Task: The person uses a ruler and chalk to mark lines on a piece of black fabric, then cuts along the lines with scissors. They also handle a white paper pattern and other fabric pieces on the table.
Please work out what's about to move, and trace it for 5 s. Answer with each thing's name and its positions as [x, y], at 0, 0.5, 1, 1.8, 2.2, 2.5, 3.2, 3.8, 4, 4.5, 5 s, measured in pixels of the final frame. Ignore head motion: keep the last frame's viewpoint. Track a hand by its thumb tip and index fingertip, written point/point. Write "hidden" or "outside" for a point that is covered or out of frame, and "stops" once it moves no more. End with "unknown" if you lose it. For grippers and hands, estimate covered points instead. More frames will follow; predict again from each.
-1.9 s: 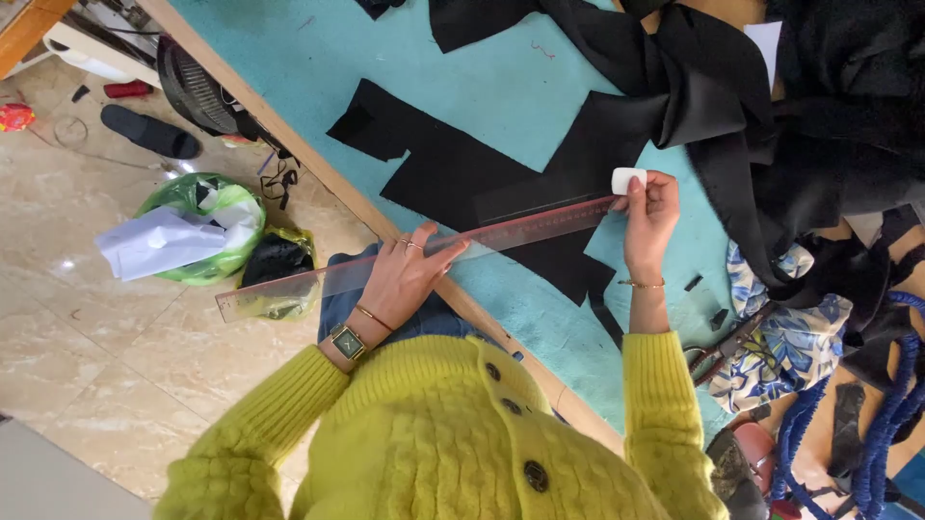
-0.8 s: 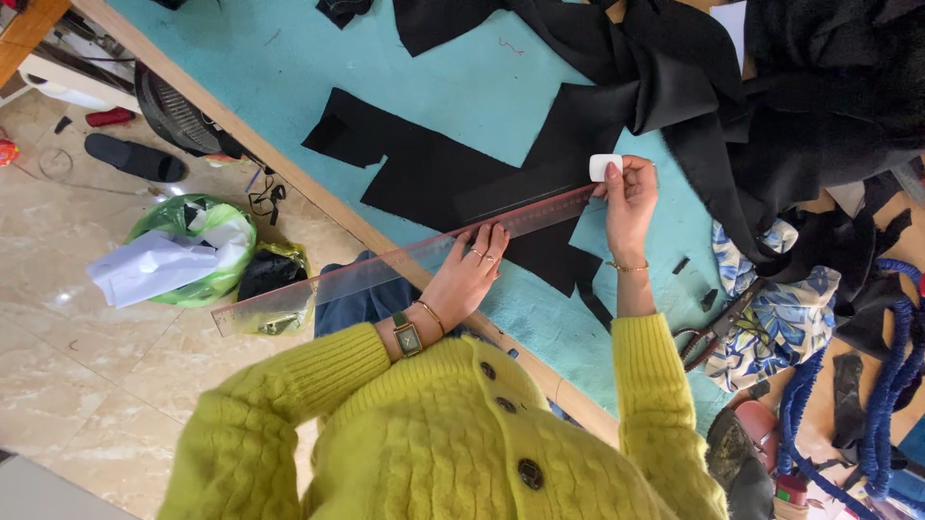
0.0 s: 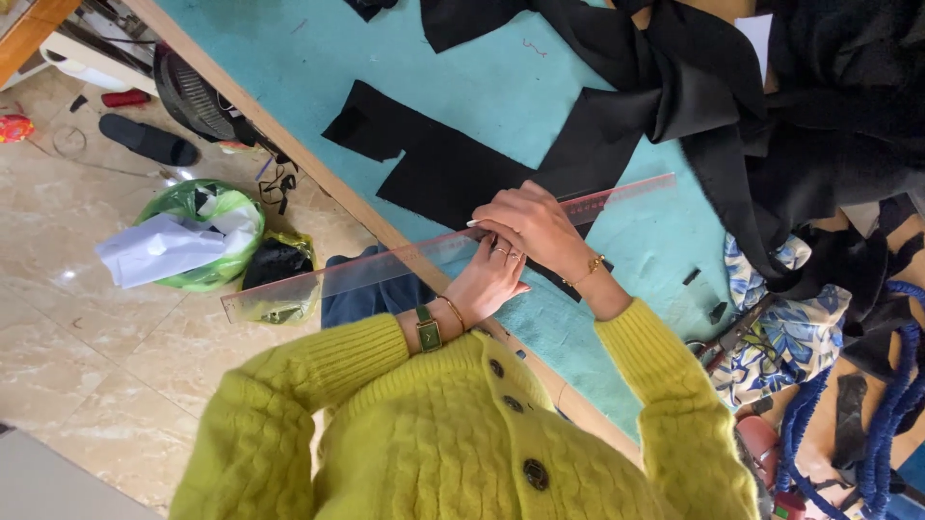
clear ruler with red edge: [451, 243] [450, 244] [451, 244] [425, 214] [469, 206] [458, 206] [471, 205] stops
white tailor's chalk: [476, 222] [571, 199] [661, 185] [639, 161] [655, 164] [658, 269] [521, 309] [518, 297] [519, 297] [531, 283] [528, 283]
left hand: [526, 287]/[522, 245] [528, 287]/[527, 235] [515, 281]/[528, 231] [484, 229]/[496, 199] [492, 204]/[520, 193] [500, 208]/[550, 190] stops
right hand: [480, 221]/[474, 219] [583, 192]/[577, 200] [670, 184]/[674, 185] [649, 161]/[646, 164] [672, 166]/[664, 167] [672, 276]/[663, 277] [538, 312]/[533, 310] [535, 301]/[532, 297] [534, 300]/[531, 296] [544, 285]/[542, 282] [540, 285]/[538, 283]

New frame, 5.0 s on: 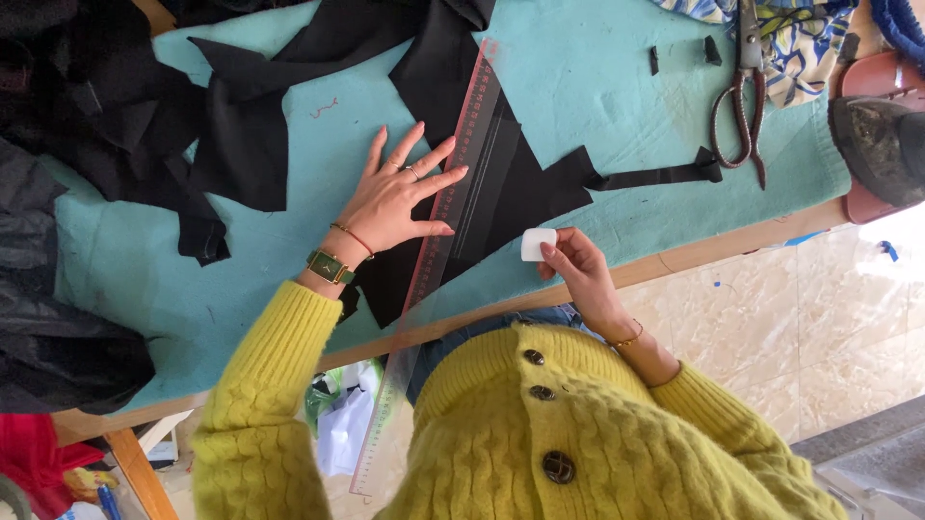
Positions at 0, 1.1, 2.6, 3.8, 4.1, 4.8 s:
clear ruler with red edge: [431, 260] [426, 274] [423, 269] [223, 247] [224, 262] [224, 262]
white tailor's chalk: [539, 244] [504, 118] [585, 128] [618, 77] stops
large tailor's scissors: [749, 61] [749, 61] [749, 61] [743, 63] [743, 63] [733, 79]
left hand: [452, 231]/[467, 170] [447, 236]/[461, 175] [435, 302]/[388, 289] [299, 221]/[252, 208] [546, 275]/[536, 233] [311, 263]/[295, 253]
right hand: [546, 247]/[543, 244] [503, 121]/[513, 98] [589, 135]/[595, 106] [740, 110]/[771, 83] [738, 140]/[766, 108] [737, 150]/[752, 109]

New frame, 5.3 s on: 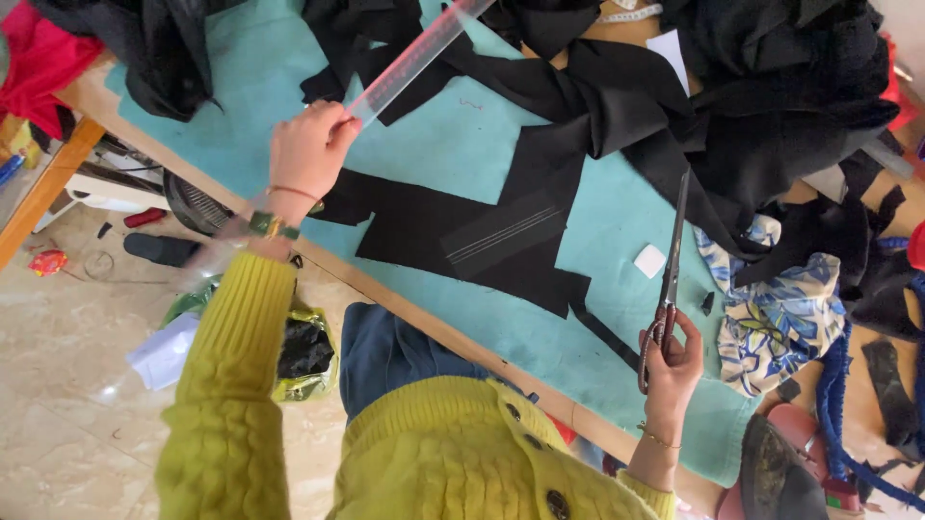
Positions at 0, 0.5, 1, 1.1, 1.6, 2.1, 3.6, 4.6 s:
clear ruler with red edge: [301, 162] [377, 227] [331, 301] [331, 302] [331, 301] [323, 194] [360, 128] [360, 128]
large tailor's scissors: [666, 296] [655, 289] [562, 317] [557, 317] [552, 313] [608, 334] [633, 313] [613, 276]
left hand: [362, 124]/[343, 132] [394, 222]/[390, 231] [377, 279]/[375, 265] [379, 279]/[374, 264] [381, 277]/[377, 263] [346, 175]/[341, 167] [560, 289]/[559, 287] [563, 288]/[562, 286]
right hand: [647, 339]/[674, 313] [636, 324]/[652, 307] [567, 363]/[572, 336] [564, 366]/[566, 336] [560, 360]/[563, 333] [602, 396]/[579, 359] [653, 340]/[607, 324] [614, 288]/[583, 281]

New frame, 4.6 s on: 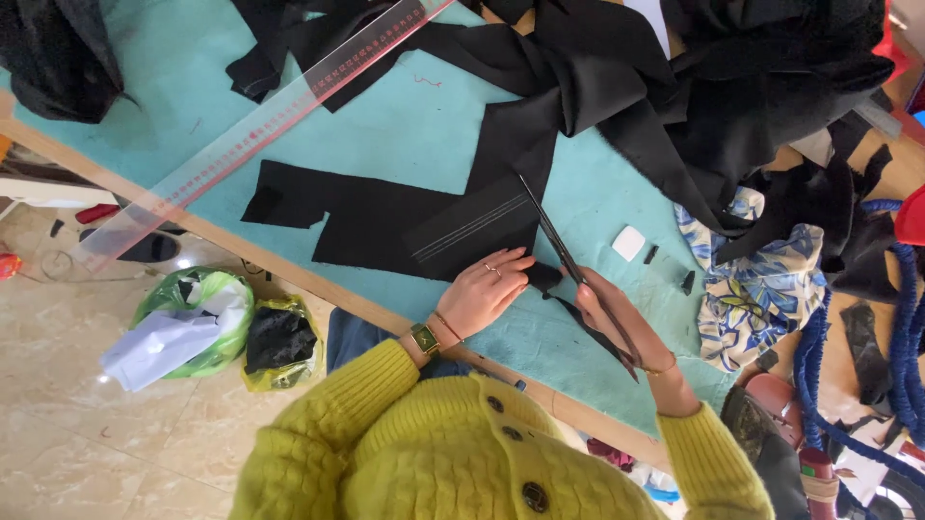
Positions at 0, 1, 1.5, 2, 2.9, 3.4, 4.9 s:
large tailor's scissors: [578, 277] [620, 350] [601, 342] [611, 379] [567, 399] [559, 392] [486, 137]
chalk-marked black fabric piece: [451, 231] [429, 259] [409, 214] [422, 218] [508, 253] [448, 175] [388, 231]
left hand: [530, 282]/[529, 280] [361, 194]/[347, 204] [455, 277]/[446, 255] [457, 324]/[465, 313] [492, 213]/[519, 220] [418, 96]/[465, 97] [399, 197]/[366, 164]
right hand: [582, 283]/[552, 273] [631, 377]/[612, 334] [633, 369]/[597, 335] [654, 425]/[593, 374] [577, 436]/[559, 385] [569, 426]/[546, 377] [486, 162]/[492, 138]

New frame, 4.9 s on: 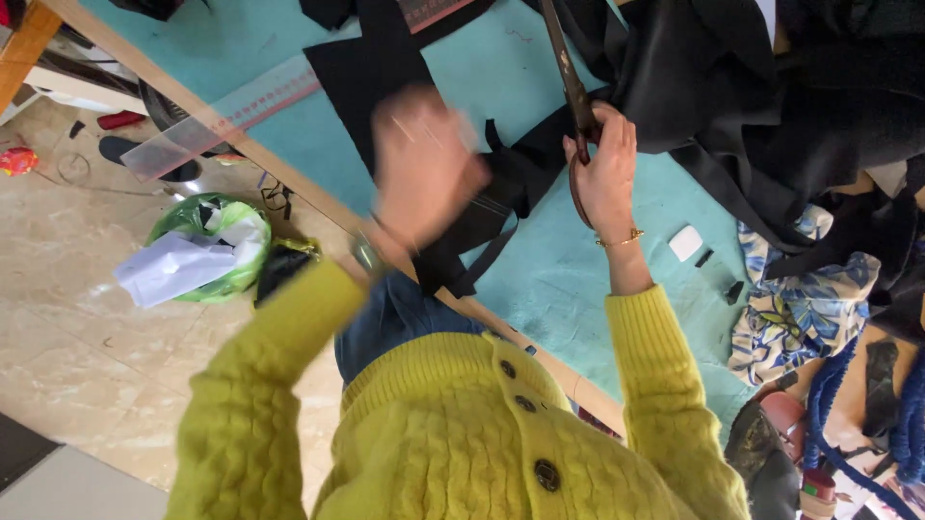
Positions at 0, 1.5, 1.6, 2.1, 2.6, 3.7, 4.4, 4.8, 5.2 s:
large tailor's scissors: [581, 113] [609, 306] [615, 308] [571, 265] [570, 266] [533, 253] [504, 241] stops
chalk-marked black fabric piece: [455, 195] [430, 169] stops
left hand: [478, 162]/[451, 121] [539, 335]/[536, 321] [521, 308]/[517, 292] [464, 287]/[471, 256] [464, 287]/[471, 253] [460, 288]/[465, 255] stops
right hand: [574, 140]/[589, 115] [646, 335]/[604, 307] [650, 335]/[606, 300] [592, 296]/[567, 259] [581, 301]/[564, 263] [543, 276]/[531, 254] [511, 262]/[501, 249] [506, 262]/[499, 243] [504, 257]/[496, 242]

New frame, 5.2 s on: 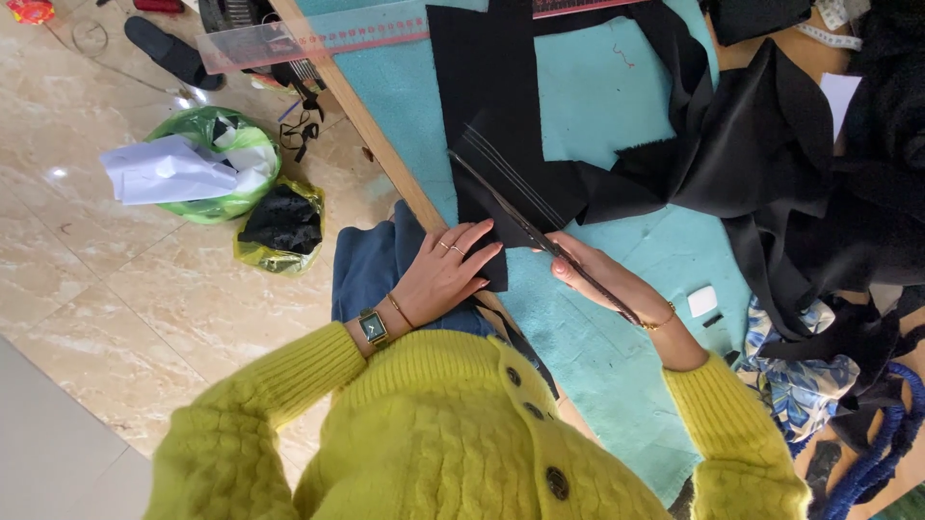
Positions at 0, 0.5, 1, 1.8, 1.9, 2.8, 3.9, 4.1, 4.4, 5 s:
large tailor's scissors: [542, 240] [546, 247] [666, 306] [630, 271] [630, 270] [631, 248] [606, 223] [603, 223] [599, 216] [583, 205]
small black fabric offcut with thin tail: hidden [486, 257] [614, 297] [598, 291] stops
left hand: [485, 274]/[501, 245] [481, 262]/[491, 250] [594, 311]/[615, 302] [541, 283]/[562, 249] [539, 279]/[556, 235] [537, 275]/[558, 237] [538, 275]/[557, 229] stops
right hand: [545, 259]/[534, 243] [543, 268]/[535, 255] [679, 332]/[639, 310] [648, 294]/[614, 263] [650, 288]/[613, 259] [639, 273]/[621, 246] [613, 247]/[597, 221] [608, 247]/[597, 228] [601, 242]/[591, 218] [580, 228]/[579, 207]

